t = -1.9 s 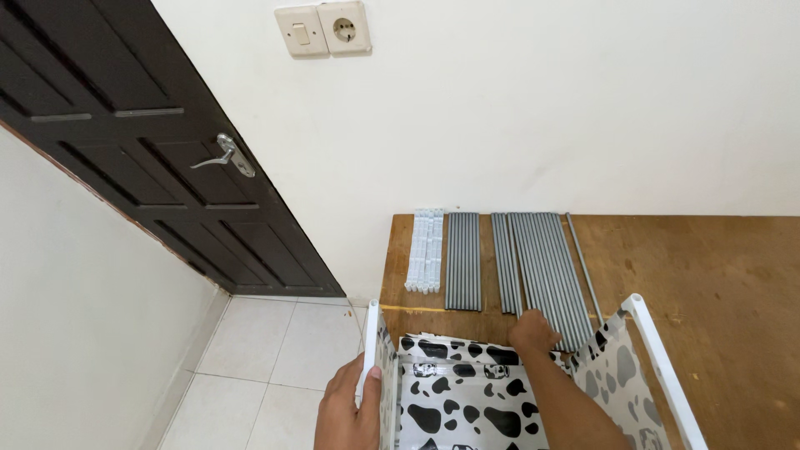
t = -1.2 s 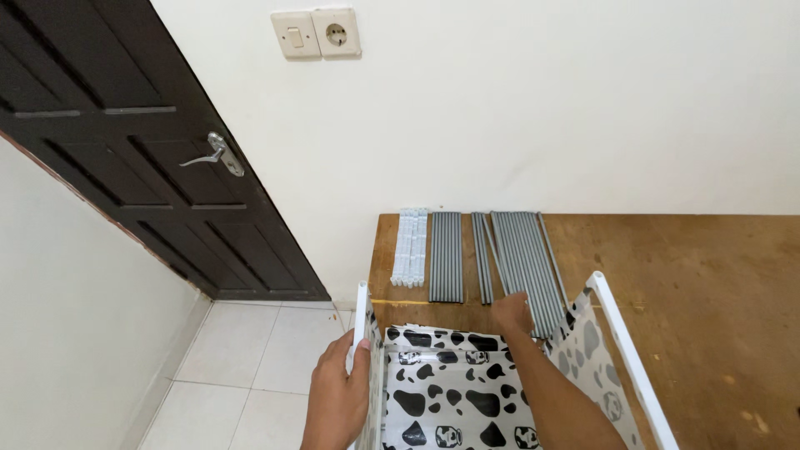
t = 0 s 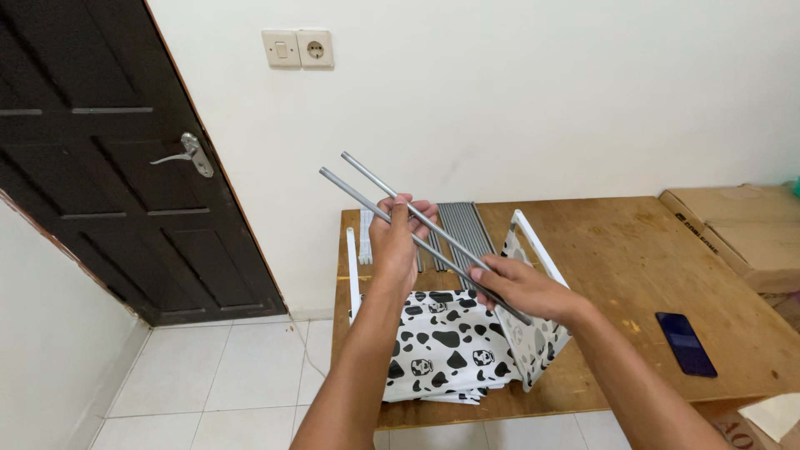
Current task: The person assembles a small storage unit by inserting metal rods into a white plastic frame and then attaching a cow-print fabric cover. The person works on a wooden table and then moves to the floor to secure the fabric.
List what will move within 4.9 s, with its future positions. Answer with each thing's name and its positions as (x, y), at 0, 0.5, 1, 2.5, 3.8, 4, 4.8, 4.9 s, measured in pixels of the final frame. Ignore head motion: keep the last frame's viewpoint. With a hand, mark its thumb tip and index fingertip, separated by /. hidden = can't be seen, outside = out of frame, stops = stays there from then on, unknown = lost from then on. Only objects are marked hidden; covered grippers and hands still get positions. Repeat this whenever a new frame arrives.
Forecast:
white rack frame with cow-print fabric: (450, 340) (450, 340) (434, 334) (434, 335) stops
gray metal rod: (425, 246) (444, 246) (477, 249) (453, 252) (459, 247) stops
gray metal rod: (428, 222) (441, 228) (477, 248) (450, 249) (480, 273) (480, 275) (464, 281) (465, 282)
left hand: (400, 199)/(410, 201) (407, 223)/(412, 227) (333, 252)/(334, 250) (333, 269)/(335, 260) (336, 268)/(341, 263) stops
right hand: (473, 269)/(473, 287) (453, 239)/(460, 253) (443, 250)/(450, 258) (424, 253)/(428, 260) (439, 287)/(439, 275) (438, 289)/(437, 278) (427, 291)/(431, 289) (424, 291)/(429, 291)

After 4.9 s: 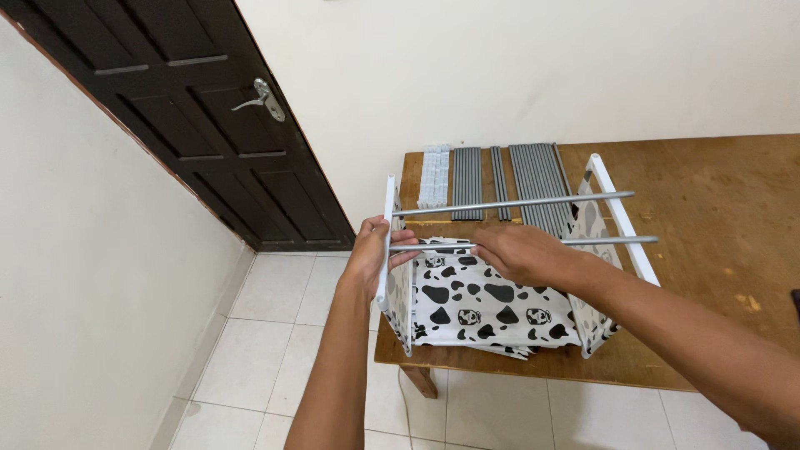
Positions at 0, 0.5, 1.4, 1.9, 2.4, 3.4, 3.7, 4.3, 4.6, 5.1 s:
white rack frame with cow-print fabric: (490, 300) (488, 301) (486, 295) (487, 302) (490, 307) (517, 304) (510, 297) (505, 301) stops
gray metal rod: (524, 243) (523, 245) (525, 242) (525, 245) (527, 254) (508, 249) stops
left hand: (383, 224)/(393, 219) (384, 223)/(394, 219) (386, 226)/(388, 208) (386, 226)/(387, 210) (389, 228)/(390, 211) (551, 199)/(540, 186) (557, 199)/(542, 209) stops
right hand: (474, 250)/(482, 250) (463, 250)/(482, 265) (445, 218)/(451, 229) (445, 250)/(452, 238) (449, 254)/(458, 267) (647, 191)/(620, 208) (643, 192)/(630, 202) (640, 192)/(624, 201) stops

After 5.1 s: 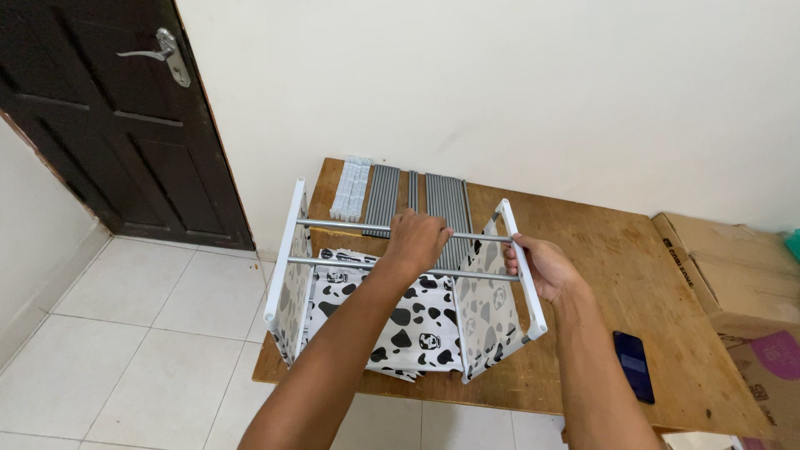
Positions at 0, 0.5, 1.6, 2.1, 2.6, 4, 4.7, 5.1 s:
white rack frame with cow-print fabric: (394, 320) (399, 327) (395, 327) (399, 321) (397, 319) (391, 317) (381, 316) (379, 308)
left hand: (452, 230)/(442, 239) (476, 276)/(465, 261) (466, 274)/(460, 274) (476, 240)/(467, 227) (479, 241)/(466, 249) (390, 182)/(377, 175) (282, 188)/(292, 202) (284, 187)/(295, 190)
right hand: (516, 235)/(509, 246) (517, 259)/(506, 268) (524, 259)/(507, 270) (528, 243)/(514, 240) (516, 241)/(504, 244) (528, 233)/(511, 246) (519, 214)/(500, 214) (509, 219)/(506, 221)

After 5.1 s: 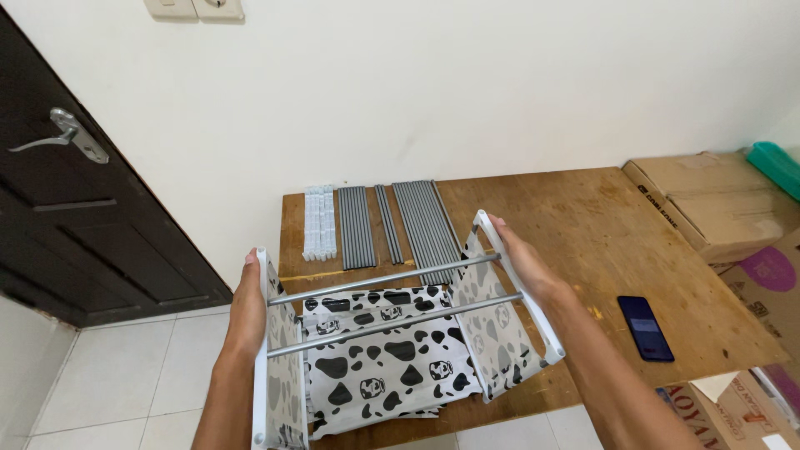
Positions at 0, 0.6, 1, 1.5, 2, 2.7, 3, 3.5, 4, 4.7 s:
white rack frame with cow-print fabric: (388, 360) (386, 378) (391, 370) (391, 372) (396, 378) (398, 367) (395, 370) (395, 372) (395, 370) (390, 375)
left hand: (247, 260)/(261, 254) (255, 259)/(256, 254) (253, 281)/(261, 278) (257, 287)/(263, 283) (279, 293)/(265, 281) (322, 308)/(300, 279) (327, 308)/(304, 279) (325, 308)/(302, 279) (326, 308)/(302, 280) (280, 280)/(264, 262)
right hand: (498, 229)/(493, 227) (500, 237)/(484, 237) (517, 253)/(498, 256) (525, 264)/(511, 253) (510, 271)/(509, 254) (462, 294)/(467, 258) (464, 296)/(469, 259) (463, 294)/(469, 257) (463, 294)/(469, 258) (511, 260)/(513, 240)

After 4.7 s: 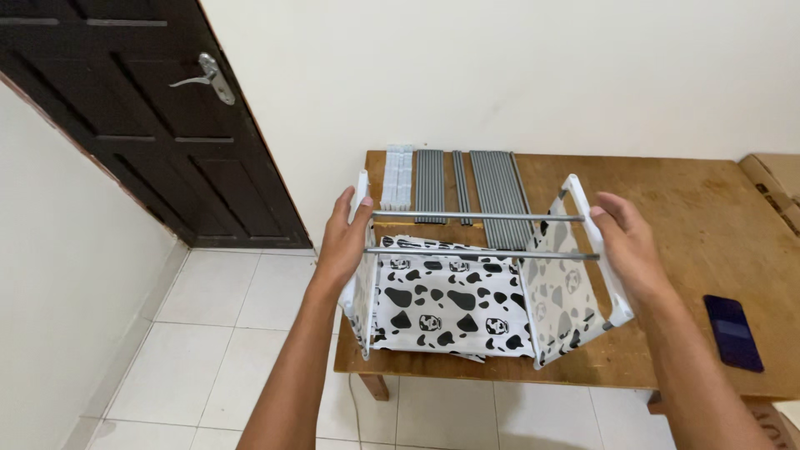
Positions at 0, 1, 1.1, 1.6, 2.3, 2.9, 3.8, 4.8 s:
white rack frame with cow-print fabric: (452, 300) (447, 294) (453, 291) (449, 298) (453, 295) (452, 297) (458, 304) (479, 275)
left hand: (370, 199)/(356, 187) (367, 220)/(360, 204) (367, 220)/(361, 205) (367, 224)/(364, 212) (359, 225)/(356, 219) (359, 226)/(353, 220) (373, 239)/(373, 229) (385, 200)/(384, 194)
right hand: (591, 212)/(596, 197) (585, 233)/(586, 221) (586, 230)/(586, 221) (512, 303)/(513, 296) (460, 358)/(454, 341) (460, 363)/(454, 349) (531, 354)/(535, 373) (605, 289)/(609, 306)

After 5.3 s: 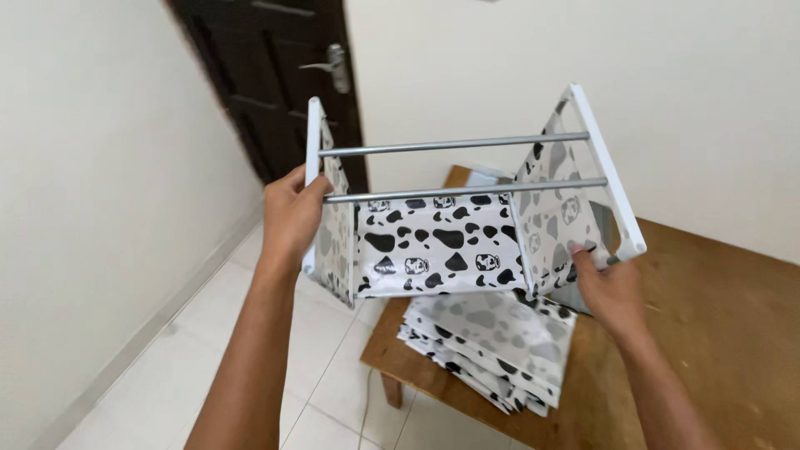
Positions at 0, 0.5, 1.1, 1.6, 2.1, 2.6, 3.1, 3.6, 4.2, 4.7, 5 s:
white rack frame with cow-print fabric: (440, 244) (184, 307) (65, 404) (55, 406) (72, 415) (71, 410) (86, 382) stops
folded cow-print fabric sheet: (490, 337) (490, 337) (490, 337) (490, 337) (490, 337) (490, 337) (490, 337) (490, 337) (490, 337) (386, 307) (402, 304)
left hand: (323, 182)/(330, 165) outside/(5, 307) outside outside outside outside outside (74, 392)/(64, 398) (221, 280)/(224, 274) (358, 320)/(360, 315) (376, 318)/(373, 304)
right hand: (577, 249)/(575, 252) (305, 209)/(314, 218) (176, 282)/(184, 288) (167, 312)/(179, 313) (169, 335)/(181, 336) (167, 342)/(174, 342) (183, 356)/(190, 344) (176, 349)/(184, 340) (281, 285)/(289, 275) (397, 347)/(405, 340) (428, 363)/(436, 355)

